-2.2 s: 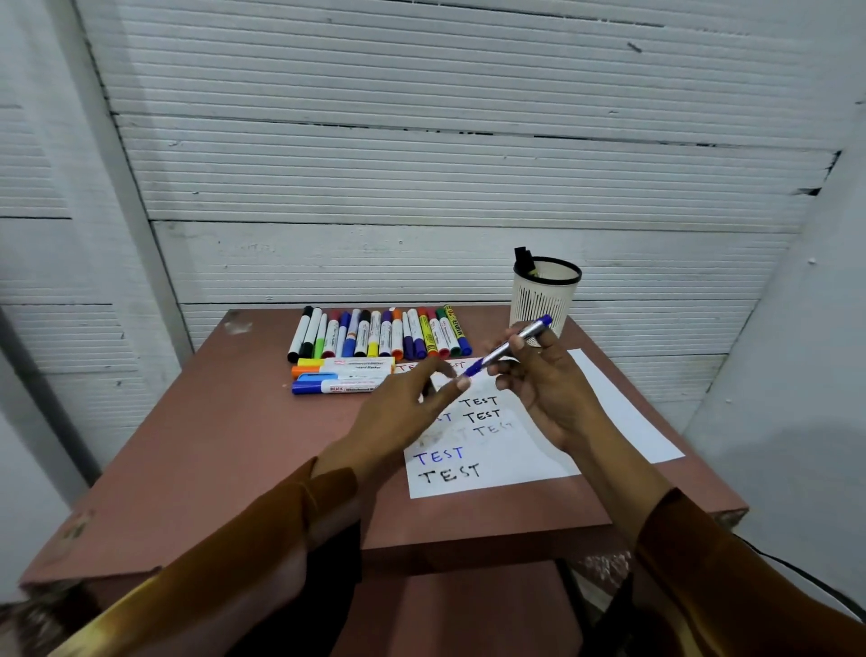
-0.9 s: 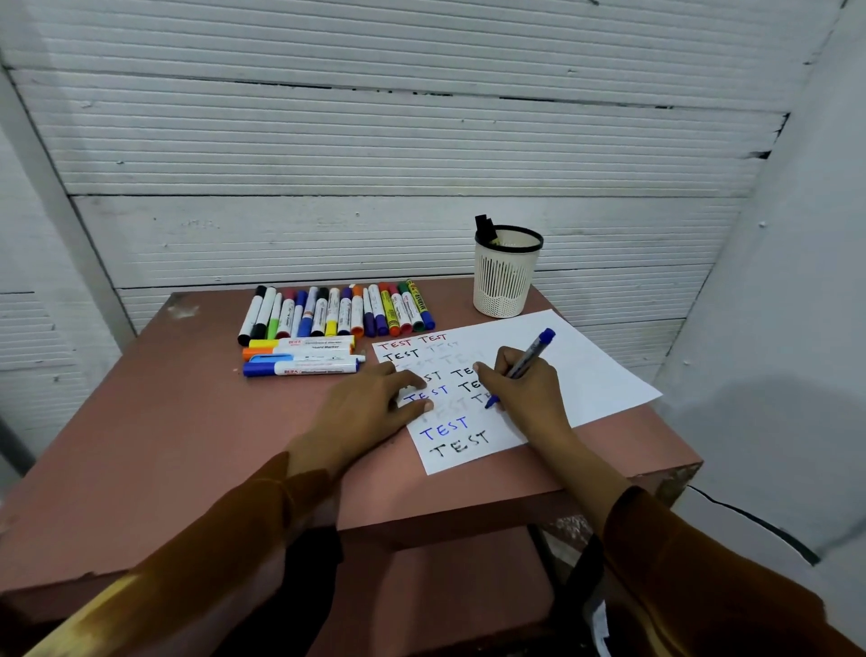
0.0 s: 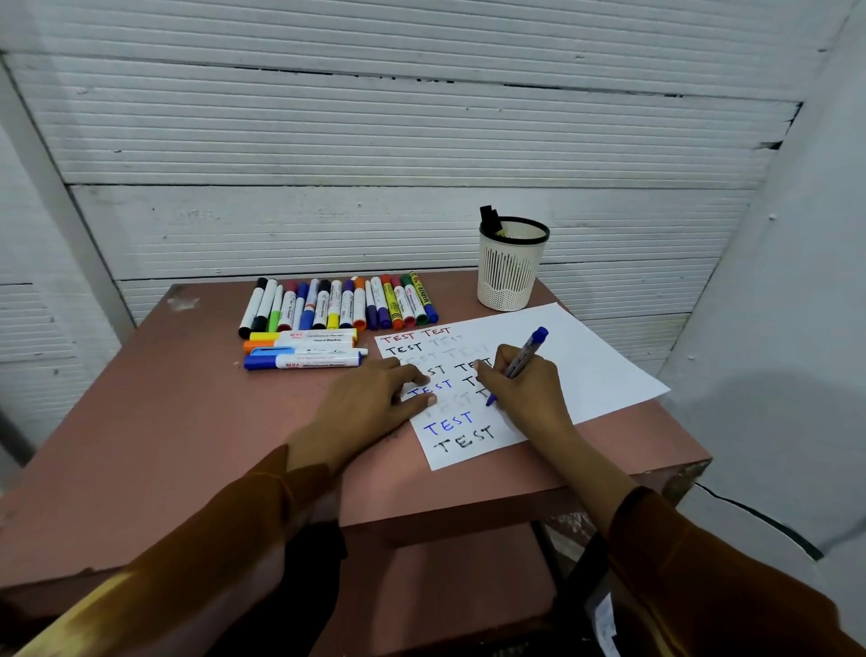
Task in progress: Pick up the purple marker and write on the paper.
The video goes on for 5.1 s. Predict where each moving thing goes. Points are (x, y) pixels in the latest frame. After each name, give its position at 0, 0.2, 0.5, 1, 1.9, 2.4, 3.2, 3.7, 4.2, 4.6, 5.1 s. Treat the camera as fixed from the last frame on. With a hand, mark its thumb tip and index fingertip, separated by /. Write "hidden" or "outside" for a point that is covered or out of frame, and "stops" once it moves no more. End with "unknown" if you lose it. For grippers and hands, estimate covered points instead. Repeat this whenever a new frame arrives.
slim silver and purple marker: (518, 363) (532, 358) (526, 336) (457, 340) (421, 345) (418, 354) (315, 372) (304, 358) (305, 357) (300, 367) (300, 367)
left hand: (435, 389)/(431, 371) (417, 380)/(418, 351) (386, 376)/(400, 336) (391, 365)/(394, 342) (390, 362)/(393, 354) (383, 360)/(389, 352) (309, 380)/(310, 366) (302, 387)/(308, 377) stops
right hand: (481, 356)/(506, 379) (483, 351)/(517, 375) (500, 317)/(515, 318) (458, 330)/(452, 333) (446, 347)/(449, 338) (440, 346)/(447, 351) (432, 323)/(447, 321) (448, 316)/(436, 313) (440, 312)/(442, 304) (440, 313)/(437, 310) (453, 308)/(459, 303)

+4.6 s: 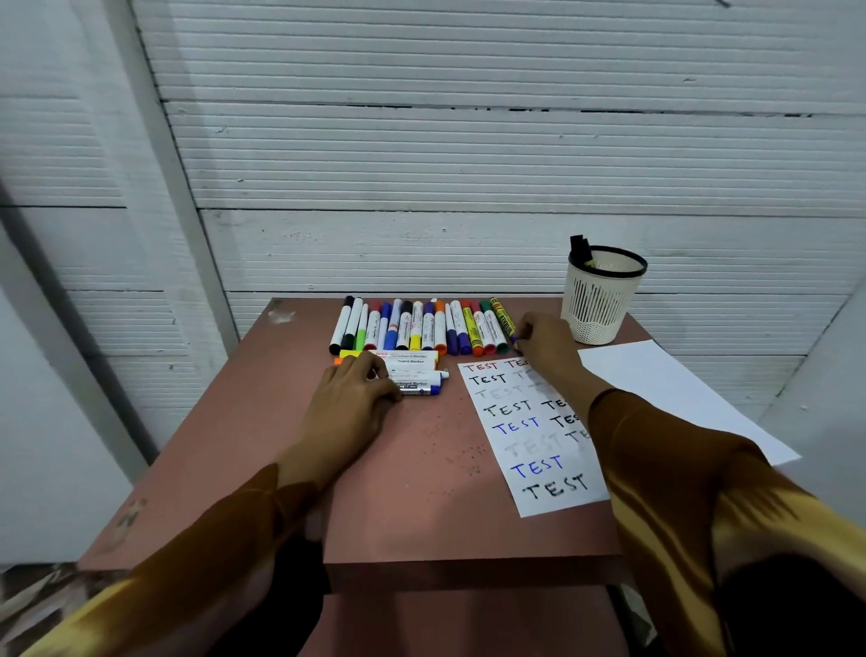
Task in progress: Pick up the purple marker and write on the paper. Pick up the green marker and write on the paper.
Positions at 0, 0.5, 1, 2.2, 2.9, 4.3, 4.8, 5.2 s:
yellow marker with blue cap: (505, 321) (523, 330) (475, 319) (619, 357) (621, 361) (646, 407) stops
left hand: (387, 409)/(395, 400) (382, 406)/(392, 397) (494, 330)/(490, 345) (586, 372)/(602, 376) (566, 345)/(581, 402) (506, 429)/(513, 415) stops
right hand: (522, 343)/(519, 339) (537, 340)/(545, 336) (487, 388)/(500, 366) (599, 365)/(571, 357) (605, 359)/(575, 351) (588, 423)/(602, 426) (593, 415)/(612, 421) (589, 420)/(611, 423)

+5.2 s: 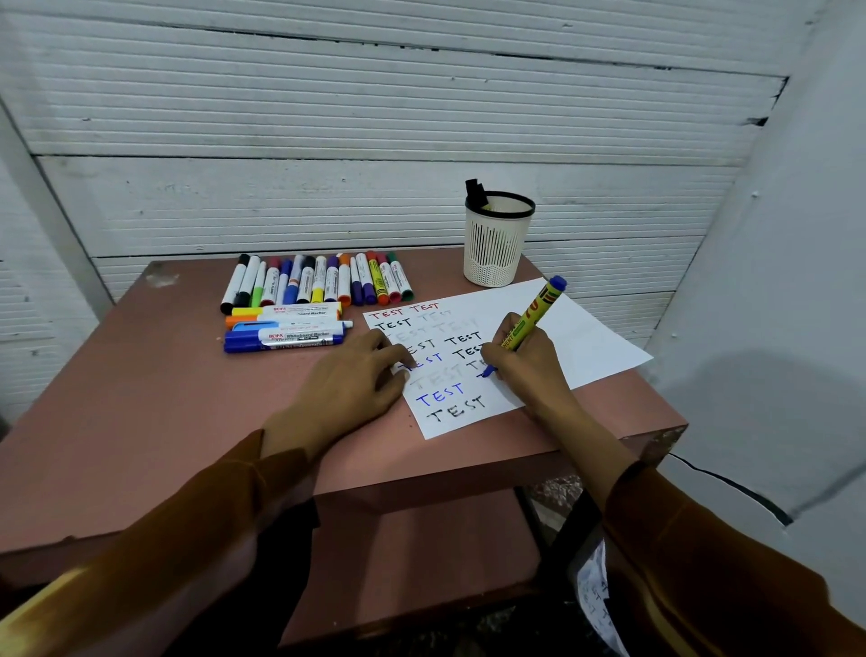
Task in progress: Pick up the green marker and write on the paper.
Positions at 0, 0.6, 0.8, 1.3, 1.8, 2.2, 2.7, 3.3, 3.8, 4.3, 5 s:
yellow marker with blue cap: (526, 324) (542, 320) (540, 320) (538, 320) (541, 319) (539, 320) (546, 320) (551, 318) (555, 318) (567, 310) (461, 313)
left hand: (407, 368)/(413, 356) (410, 369)/(414, 359) (406, 369)/(414, 359) (407, 368)/(415, 356) (408, 369)/(414, 357) (408, 368)/(414, 356) (407, 368)/(415, 357) (408, 368)/(414, 358) (409, 370)/(415, 358) (378, 354)/(390, 321) (381, 337)/(387, 321)
right hand: (484, 350)/(501, 349) (498, 345)/(509, 344) (496, 346)/(509, 345) (495, 346)/(510, 345) (500, 342)/(516, 344) (496, 345)/(511, 344) (504, 340)/(517, 343) (508, 337)/(522, 340) (513, 336)/(527, 340) (514, 309)/(535, 302) (440, 313)/(445, 313)

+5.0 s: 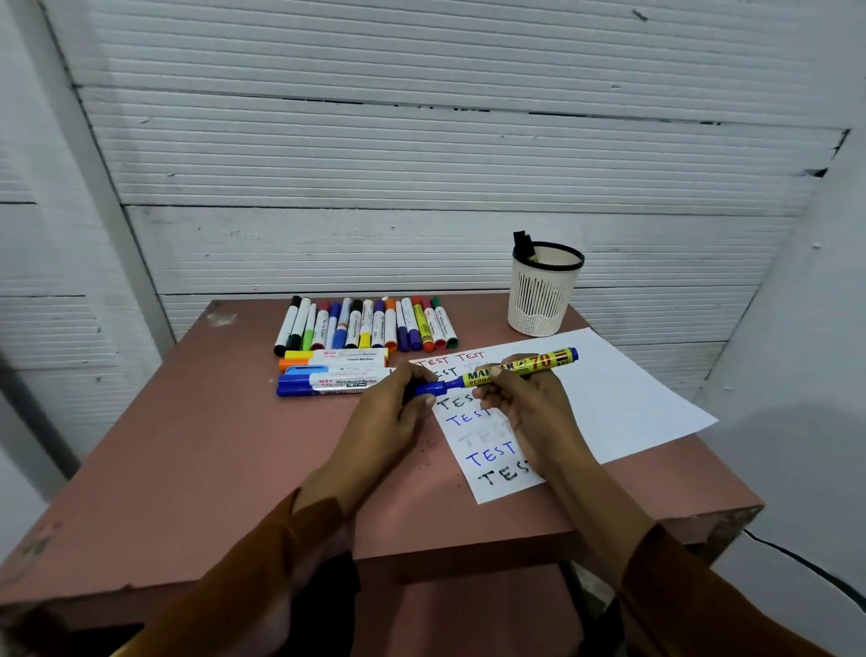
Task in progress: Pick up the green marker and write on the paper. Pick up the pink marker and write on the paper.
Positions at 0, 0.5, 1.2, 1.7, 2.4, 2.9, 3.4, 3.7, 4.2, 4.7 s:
yellow marker with blue cap: (511, 368) (482, 369) (431, 358) (442, 390) (559, 211) (526, 254) stops
white marker with green cap: (445, 322) (445, 322) (445, 322) (445, 322) (445, 322) (445, 322) (445, 320) (464, 303) (440, 343) (527, 357)
left hand: (429, 389)/(436, 373) (428, 386)/(433, 375) (407, 318)/(427, 319) (412, 316)/(427, 315) (363, 369)/(363, 353) (362, 372)/(358, 363) (364, 370)/(362, 352) (363, 367)/(360, 354) (416, 358)/(415, 338) (497, 377)/(479, 323)
right hand: (490, 368)/(496, 368) (500, 355)/(497, 356) (431, 361)/(427, 332) (421, 354)/(413, 366) (557, 210)/(567, 201) (535, 254)/(552, 236) (450, 337)/(445, 329) (476, 314)/(477, 314) (457, 331)/(460, 330) (520, 347)/(499, 334)

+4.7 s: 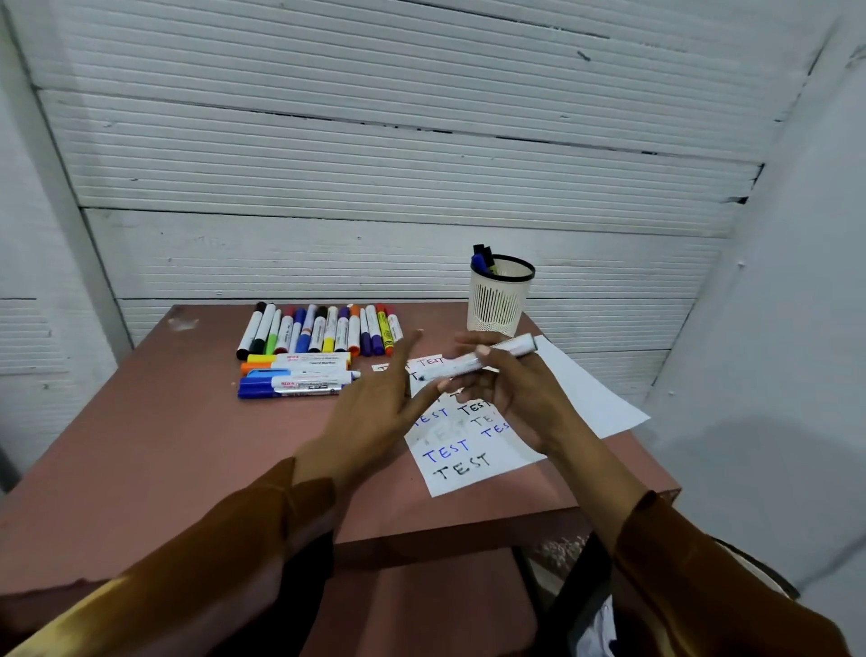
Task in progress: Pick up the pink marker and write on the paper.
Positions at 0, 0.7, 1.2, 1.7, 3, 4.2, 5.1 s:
white marker with green cap: (476, 359) (529, 400) (533, 394) (503, 377) (410, 406) (314, 395) (282, 411)
white marker with pink cap: (395, 326) (395, 326) (395, 326) (395, 326) (395, 326) (395, 326) (384, 346)
left hand: (447, 377)/(432, 327) (418, 420)/(414, 405) (416, 422)/(413, 400) (385, 403)/(396, 380) (385, 408)/(397, 391) (316, 416)/(318, 387) (343, 400)/(330, 365)
right hand: (469, 349)/(451, 338) (502, 388)/(514, 416) (506, 384)/(516, 412) (500, 358)/(531, 350) (421, 396)/(430, 414) (398, 349)/(397, 334) (419, 350)/(426, 347)

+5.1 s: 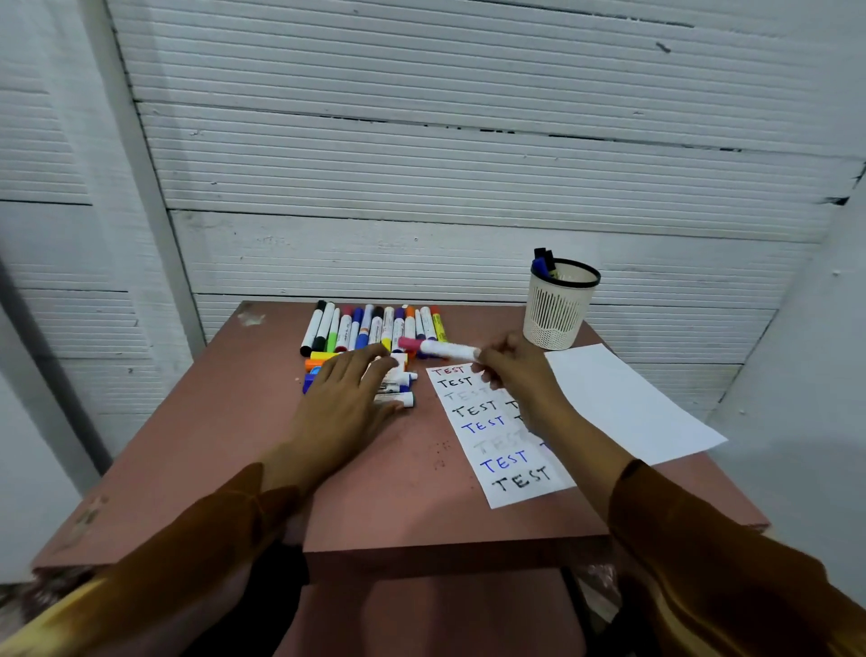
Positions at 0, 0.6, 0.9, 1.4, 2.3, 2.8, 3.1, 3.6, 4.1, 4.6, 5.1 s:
white marker with pink cap: (444, 350) (454, 390) (487, 379) (605, 388) (593, 404) (571, 398) (517, 384) (480, 398) (470, 398) (455, 395) (379, 416)
left hand: (402, 402)/(391, 366) (445, 401)/(438, 381) (462, 412)/(433, 349) (482, 447)/(474, 414) (476, 448)/(471, 419) (433, 408)/(446, 393) (440, 403)/(448, 370) (442, 405)/(446, 383) (429, 405)/(432, 392) (444, 405)/(439, 384) (375, 422)/(369, 410)
right hand: (478, 355)/(487, 353) (447, 405)/(445, 384) (493, 366)/(487, 365) (572, 377)/(576, 377) (566, 394)/(572, 427) (549, 366)/(563, 376) (523, 369)/(509, 379) (491, 391)/(506, 381) (484, 399)/(481, 384) (468, 381)/(476, 392) (445, 380)/(450, 371)

